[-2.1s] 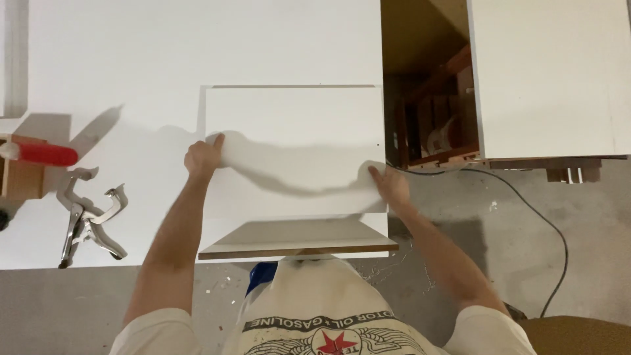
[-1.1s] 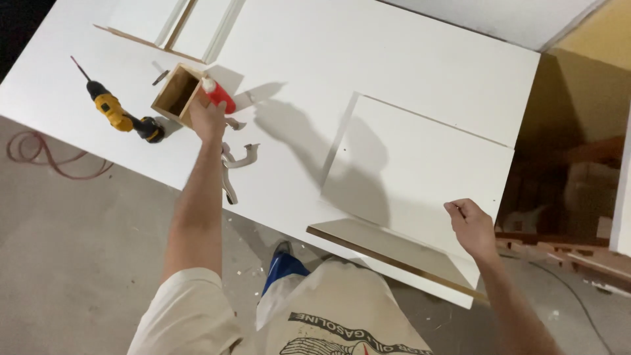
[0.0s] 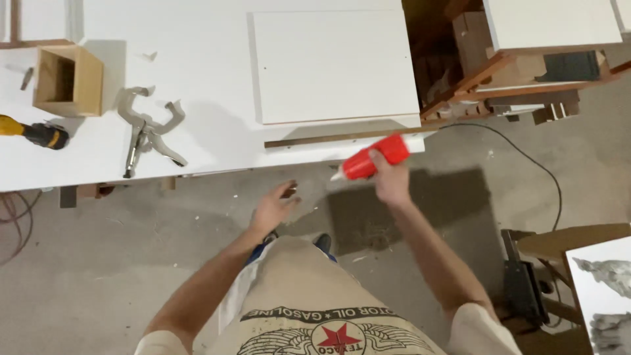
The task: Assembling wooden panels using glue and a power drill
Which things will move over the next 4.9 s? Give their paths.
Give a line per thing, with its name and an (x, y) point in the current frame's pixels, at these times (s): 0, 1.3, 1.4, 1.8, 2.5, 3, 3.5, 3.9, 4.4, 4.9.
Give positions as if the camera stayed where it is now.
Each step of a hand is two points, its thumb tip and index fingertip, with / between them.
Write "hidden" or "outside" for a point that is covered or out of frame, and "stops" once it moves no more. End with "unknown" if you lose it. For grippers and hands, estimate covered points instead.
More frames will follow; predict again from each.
narrow white board with pocket holes: (345, 141) (345, 140) (345, 139) (343, 141) (341, 139) (344, 139) (356, 139) (327, 145) (338, 143) (343, 143)
red glue bottle: (374, 159) (298, 133) (296, 132) (290, 130) (289, 129) (300, 128) (319, 127) (337, 125) (361, 122) (385, 121)
left hand: (298, 199)/(293, 182) (275, 155)/(268, 148) stops
right hand: (373, 152)/(384, 149) (276, 133)/(295, 128) (274, 133)/(290, 128) (266, 129)/(284, 124) (268, 129)/(283, 121) (280, 126)/(295, 117) (302, 124)/(318, 116) (323, 122)/(338, 115) (349, 117)/(363, 114) (374, 115)/(388, 113)

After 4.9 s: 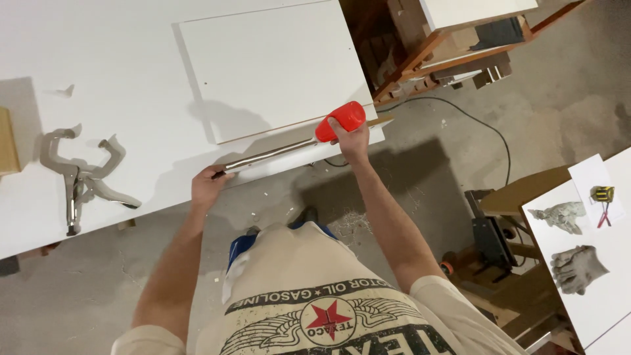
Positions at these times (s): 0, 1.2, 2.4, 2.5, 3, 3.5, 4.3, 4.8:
narrow white board with pocket holes: (304, 149) (308, 148) (309, 146) (310, 144) (320, 140) stops
red glue bottle: (341, 121) (397, 106) (427, 96) (433, 94) (313, 140) (74, 221) (11, 205) (11, 205)
left hand: (233, 173)/(225, 168) (234, 174)/(223, 171) (234, 171)/(224, 169) (235, 173)/(224, 170) (232, 188)/(218, 170) (103, 210)/(65, 208) (49, 228)/(38, 237) (242, 173)/(227, 162)
right hand: (330, 120)/(343, 115) (388, 104)/(399, 100) (418, 93)/(431, 89) (423, 92)/(439, 87) (320, 120)/(298, 143) (185, 206)/(195, 223) (310, 213)/(312, 219) (392, 130)/(401, 115)

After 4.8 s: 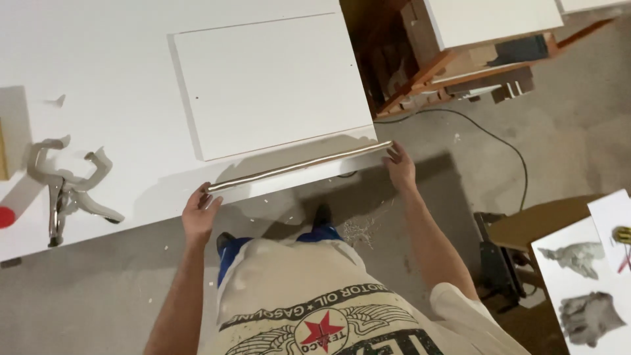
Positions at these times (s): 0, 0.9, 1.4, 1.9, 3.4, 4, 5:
left hand: (220, 200)/(205, 187) (214, 178)/(203, 174) (218, 182)/(206, 177) (221, 185)/(207, 179) (215, 173)/(203, 166) (213, 173)/(204, 171) (221, 176)/(209, 175)
right hand: (385, 160)/(396, 144) (370, 142)/(370, 146) (368, 143)/(372, 144) (369, 147)/(376, 146) (376, 142)/(375, 130) stops

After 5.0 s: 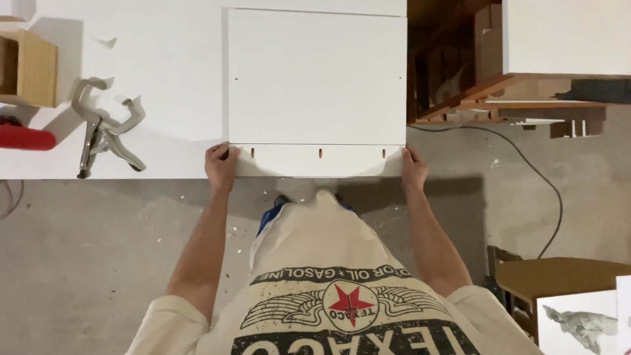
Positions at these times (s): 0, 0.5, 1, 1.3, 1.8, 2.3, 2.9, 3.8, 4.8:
narrow white board with pocket holes: (317, 161) (318, 161) (319, 161) (320, 161) (318, 162) (313, 163) (313, 163) (324, 161) (332, 160)
metal locking C-clamp: (103, 125) (103, 125) (103, 125) (103, 125) (103, 125) (100, 130) (113, 129) (506, 154) (442, 158)
left hand: (238, 151)/(228, 146) (239, 151)/(228, 146) (240, 152)/(227, 147) (237, 150)/(225, 145) (238, 150)/(226, 144) (110, 137)/(87, 140) (128, 137)/(120, 135) (413, 169)/(401, 158) (396, 181)/(396, 139)
right hand: (403, 151)/(405, 146) (404, 150)/(406, 146) (404, 149)/(406, 146) (405, 149)/(406, 147) (400, 150)/(402, 149) (432, 173)/(426, 182) (322, 186)/(322, 190) (487, 162)/(474, 152) (455, 175)/(452, 170)

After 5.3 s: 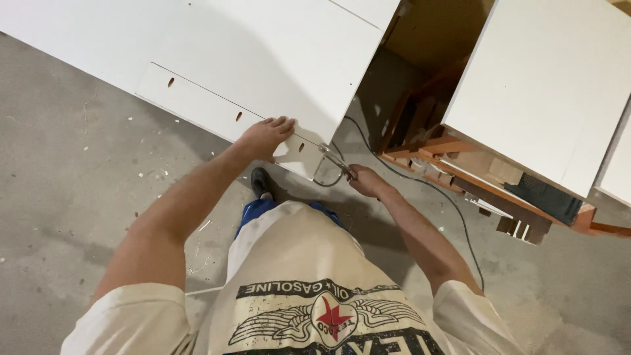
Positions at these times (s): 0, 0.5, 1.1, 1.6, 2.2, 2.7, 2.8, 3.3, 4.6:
narrow white board with pocket holes: (234, 121) (234, 122) (234, 121) (235, 122) (235, 122) (225, 121) (221, 120) (230, 122) (221, 121)
metal locking C-clamp: (341, 165) (331, 157) (329, 153) (329, 154) (336, 162) stops
left hand: (268, 164)/(294, 130) (268, 164)/(293, 130) (268, 163)/(293, 130) (269, 164)/(294, 130) (271, 165)/(295, 131) (152, 72)/(143, 56) (147, 70)/(145, 60) (153, 74)/(150, 62) outside
right hand: (349, 181)/(346, 168) (340, 172)/(339, 158) (338, 169)/(337, 157) (337, 167)/(337, 158) (318, 172)/(329, 156) (307, 162)/(327, 157) (305, 161)/(324, 157) (309, 162)/(329, 157) outside

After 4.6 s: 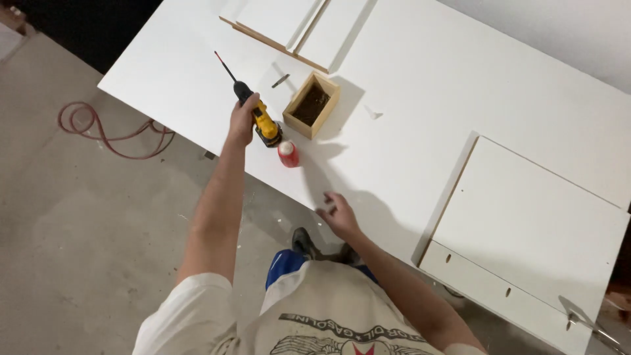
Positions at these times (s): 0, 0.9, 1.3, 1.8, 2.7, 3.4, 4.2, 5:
yellow and black cordless drill: (259, 113) (320, 158) (317, 163) (341, 208) outside outside outside outside
small screw: hidden hidden hidden hidden (430, 318) outside (565, 318) hidden
left hand: (258, 95)/(253, 98) (324, 147)/(317, 151) (299, 113)/(300, 113) (302, 115)/(301, 114) (436, 309)/(440, 307) outside/(556, 348) (562, 328)/(555, 322) (578, 288)/(594, 283)
right hand: (316, 210)/(325, 194) (330, 180)/(331, 169) (307, 183)/(325, 168) (324, 198)/(317, 219) outside outside outside outside

